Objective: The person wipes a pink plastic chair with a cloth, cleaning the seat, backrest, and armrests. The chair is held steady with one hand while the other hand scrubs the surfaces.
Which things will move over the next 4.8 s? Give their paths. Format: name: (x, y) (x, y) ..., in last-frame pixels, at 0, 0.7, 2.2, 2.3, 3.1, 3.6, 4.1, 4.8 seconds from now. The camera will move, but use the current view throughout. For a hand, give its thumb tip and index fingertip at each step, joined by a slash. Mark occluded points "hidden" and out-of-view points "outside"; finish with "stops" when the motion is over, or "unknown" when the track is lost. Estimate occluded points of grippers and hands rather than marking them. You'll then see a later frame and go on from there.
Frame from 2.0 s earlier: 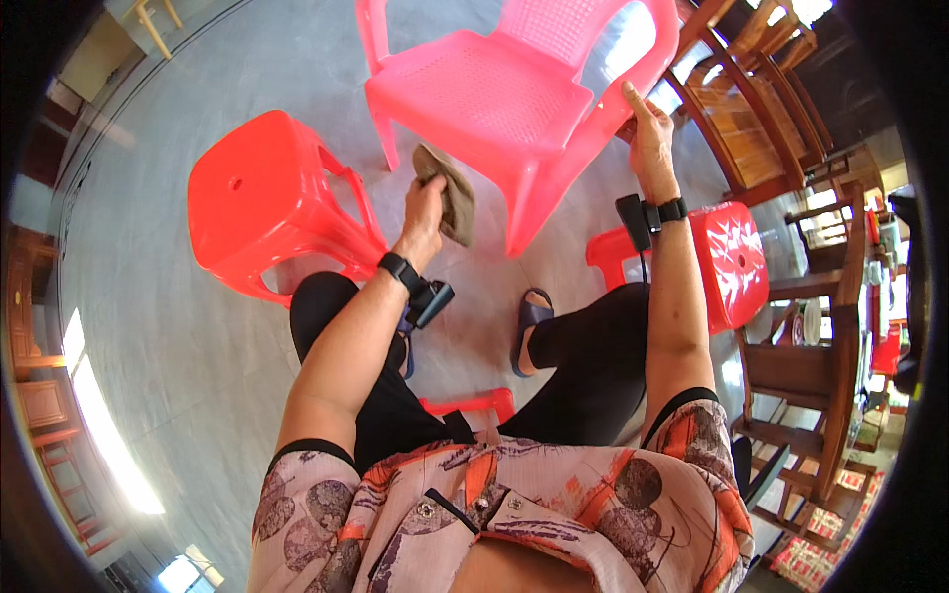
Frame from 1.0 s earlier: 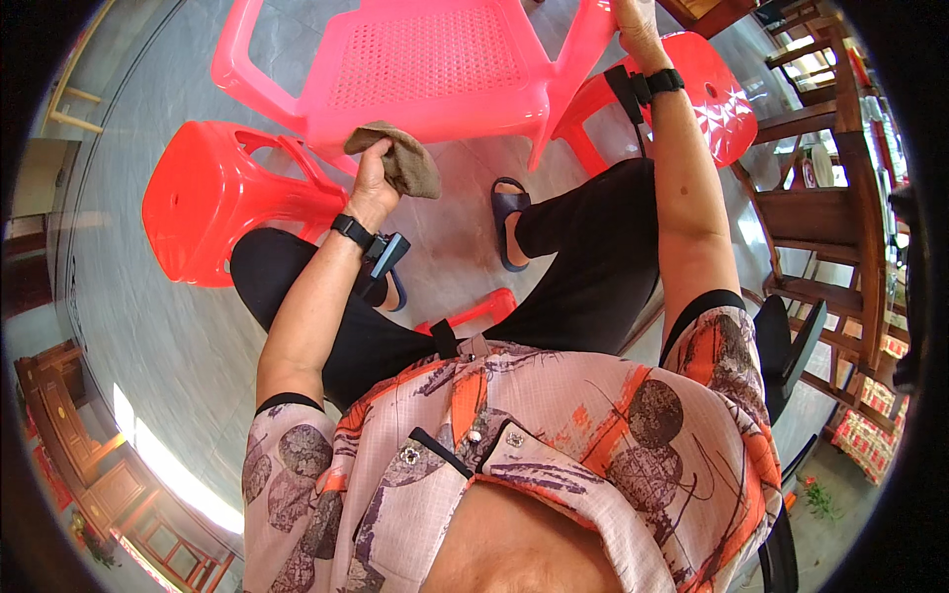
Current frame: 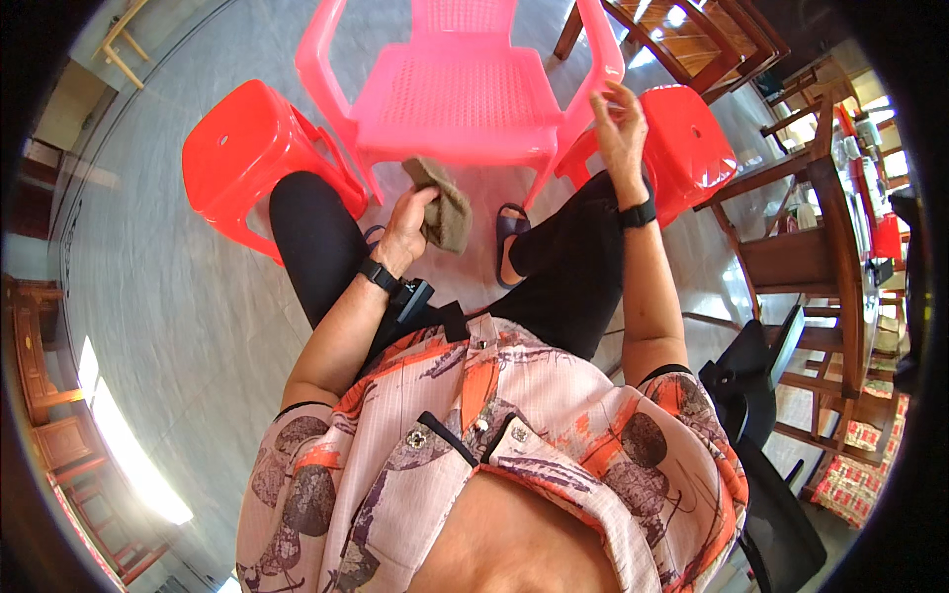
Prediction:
olive-brown cloth: (442, 205) (447, 183) (476, 206) (464, 215) (433, 200) (471, 204) (479, 221) (459, 157)
left hand: (434, 185)/(446, 179) (446, 195)/(439, 162) (368, 181)/(427, 186) (395, 195)/(408, 190) (346, 200)/(351, 183) (491, 247)/(495, 218) (676, 306)/(699, 297) (456, 142)/(455, 126)
right hand: (587, 96)/(605, 84) (469, 174)/(468, 169) (538, 177)/(527, 162) (539, 193)/(527, 174) (509, 218)/(513, 204) (481, 203)/(479, 207) (501, 209)/(489, 198) (478, 131)/(472, 113)

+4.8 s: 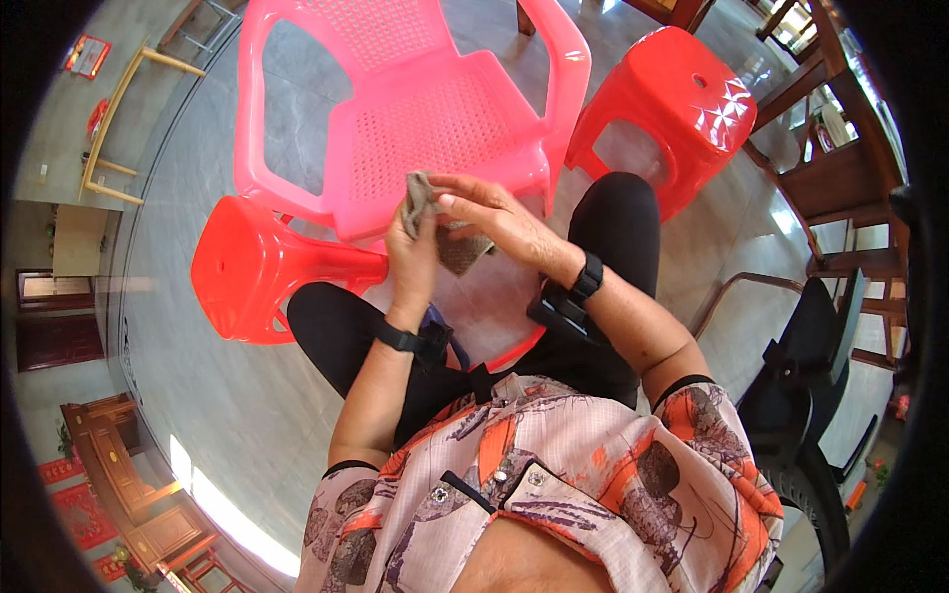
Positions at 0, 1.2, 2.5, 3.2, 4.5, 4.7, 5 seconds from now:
olive-brown cloth: (442, 225) (518, 155) (517, 164) (354, 220) (350, 137) (349, 122) (348, 151)
left hand: (434, 206)/(429, 185) (536, 195)/(544, 147) (519, 193)/(536, 156) (374, 221)/(350, 219) (351, 143)/(348, 126) (353, 130)/(350, 109) (349, 166)/(346, 153)
right hand: (446, 200)/(437, 171) (540, 78)/(544, 66) (550, 77)/(553, 67) (546, 75)/(552, 68) (547, 94)/(548, 81) (543, 94)/(545, 82) (538, 86)/(543, 77)

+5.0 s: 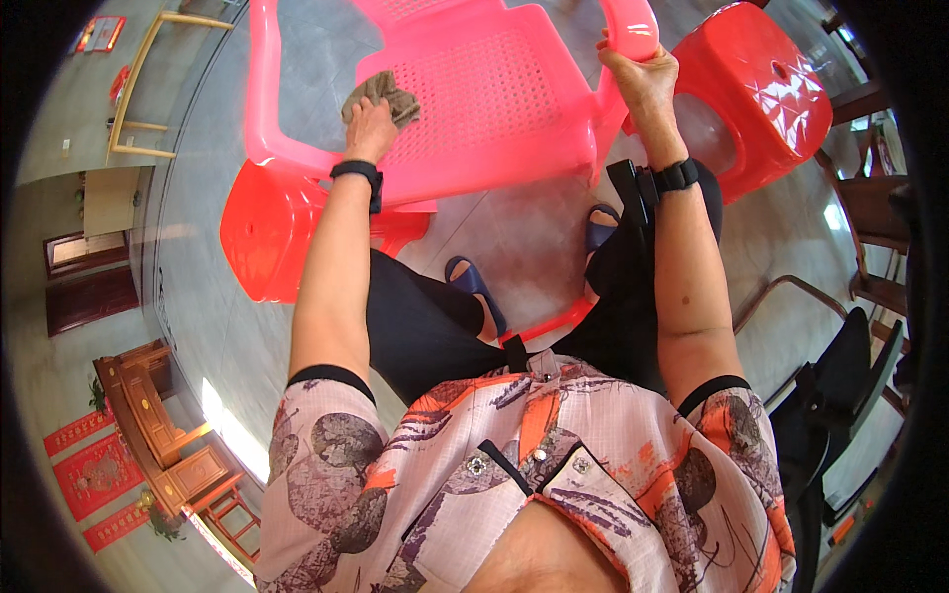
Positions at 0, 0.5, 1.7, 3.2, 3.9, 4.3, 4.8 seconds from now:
pink plastic armchair: (467, 86) (461, 75) (476, 64) (454, 88) (459, 95) stops
olive-brown cloth: (383, 102) (428, 159) (532, 31) (556, 114) (384, 176) (488, 161) (463, 158)
left hand: (384, 119)/(381, 104) (435, 177)/(426, 145) (543, 46)/(545, 24) (594, 130)/(576, 86) (407, 205)/(395, 164) (511, 193)/(522, 148) (496, 179)/(480, 142)
right hand: (598, 45)/(604, 35) (592, 49)/(596, 40) (587, 65)/(578, 49) (593, 53)/(586, 37) (602, 54)/(597, 40) (600, 48)/(595, 33) (605, 56)/(593, 37)

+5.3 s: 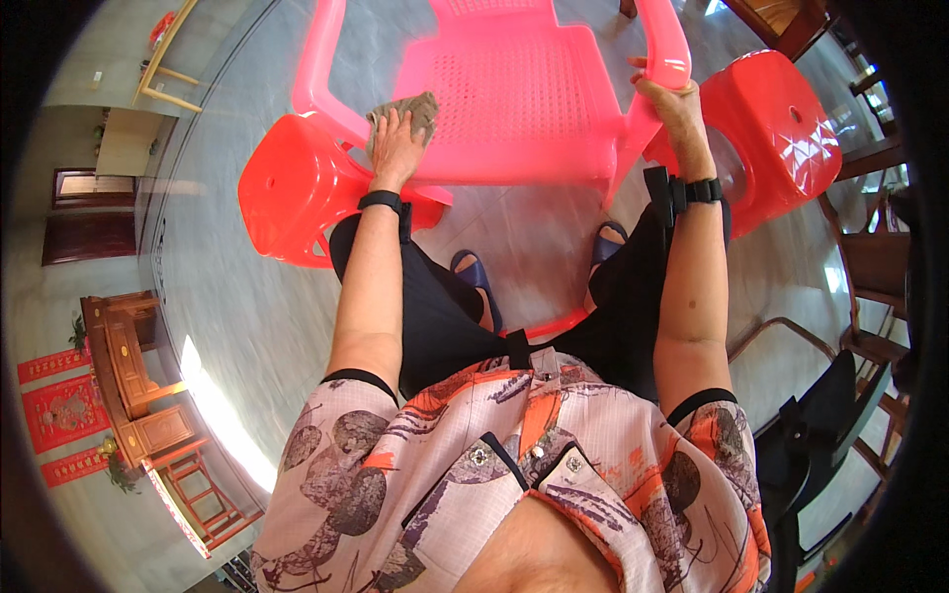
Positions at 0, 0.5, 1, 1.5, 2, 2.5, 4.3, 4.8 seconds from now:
olive-brown cloth: (405, 119) (355, 145) (327, 89) (317, 93) (362, 134) (334, 162) (382, 171) (367, 164)
left hand: (422, 127)/(404, 110) (307, 150)/(325, 131) (326, 69)/(291, 67) (327, 87)/(277, 105) (372, 123)/(345, 127) (321, 152)/(331, 151) (387, 152)/(398, 162) (367, 154)/(378, 159)

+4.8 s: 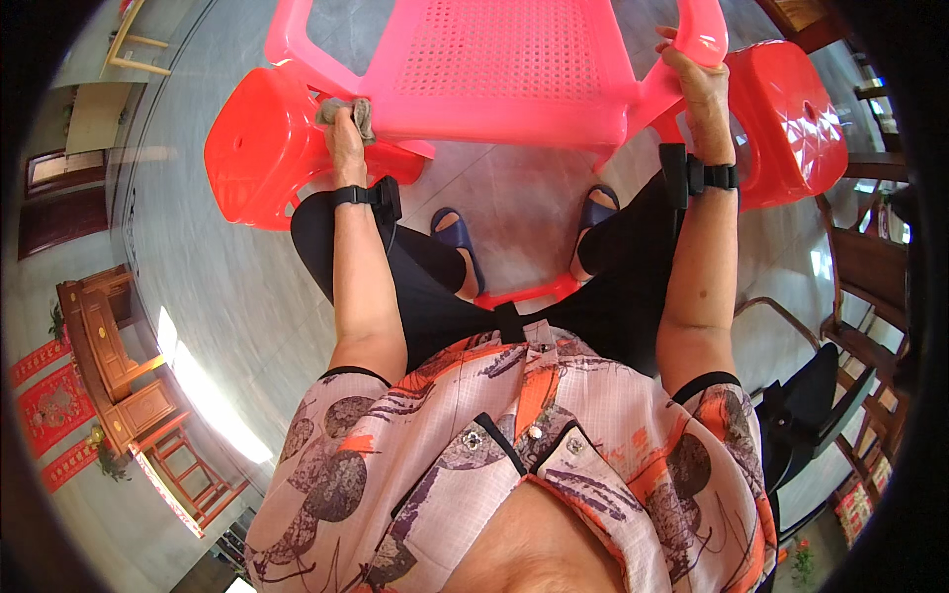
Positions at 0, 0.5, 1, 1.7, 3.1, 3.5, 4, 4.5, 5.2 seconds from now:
pink plastic armchair: (501, 42) (505, 46) (520, 41) (535, 21) (525, 42) (526, 40) (542, 31) stops
olive-brown cloth: (346, 117) (358, 143) (505, 137) (639, 25) (627, 40) (591, 107) (604, 114) (592, 23) (587, 34)
left hand: (346, 106)/(358, 112) (351, 125)/(370, 125) (500, 118)/(521, 118) (645, 73)/(640, 57) (610, 54)/(613, 31) (588, 136)/(605, 105) (583, 127)/(609, 94) (578, 27)/(591, 6) (607, 56)/(578, 24)
right hand: (665, 49)/(665, 31) (658, 41)/(658, 33) (638, 37)/(636, 25) (697, 30)/(656, 18) (695, 28)/(657, 20) (689, 29)/(654, 25) (693, 27)/(650, 36) (688, 31)/(654, 50) (689, 36)/(642, 42)

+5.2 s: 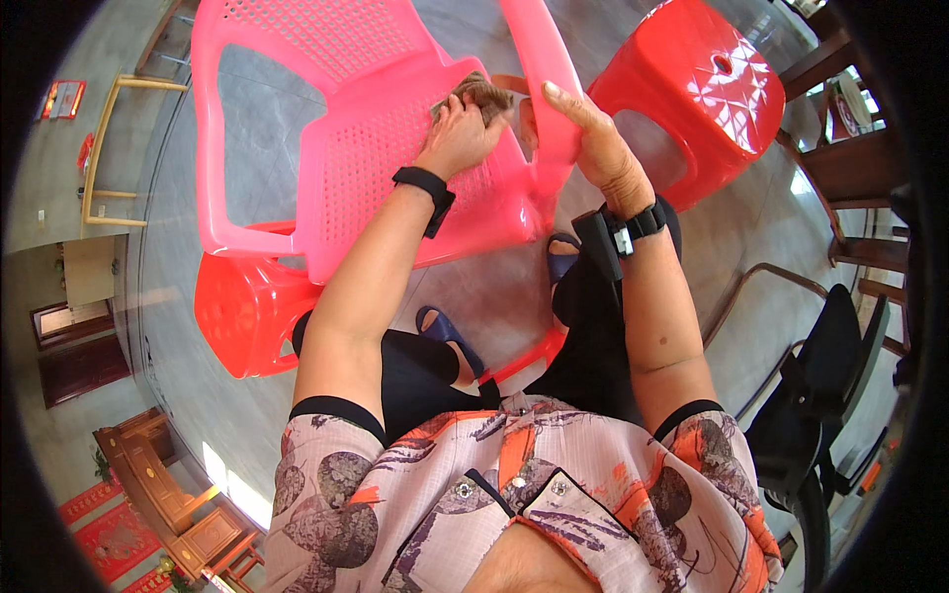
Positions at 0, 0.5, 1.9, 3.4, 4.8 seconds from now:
pink plastic armchair: (400, 151) (395, 148) (397, 172) (419, 161) (415, 159)
olive-brown cloth: (477, 101) (390, 83) (483, 201) (358, 133) (472, 105)
left hand: (502, 116)/(467, 93) (414, 92)/(390, 68) (510, 226)/(494, 186) (379, 137)/(356, 122) (487, 117)/(489, 102)
right hand: (542, 82)/(506, 110) (540, 91)/(502, 104) (531, 78)/(494, 95) (528, 89)/(493, 106) (529, 84)/(490, 97)

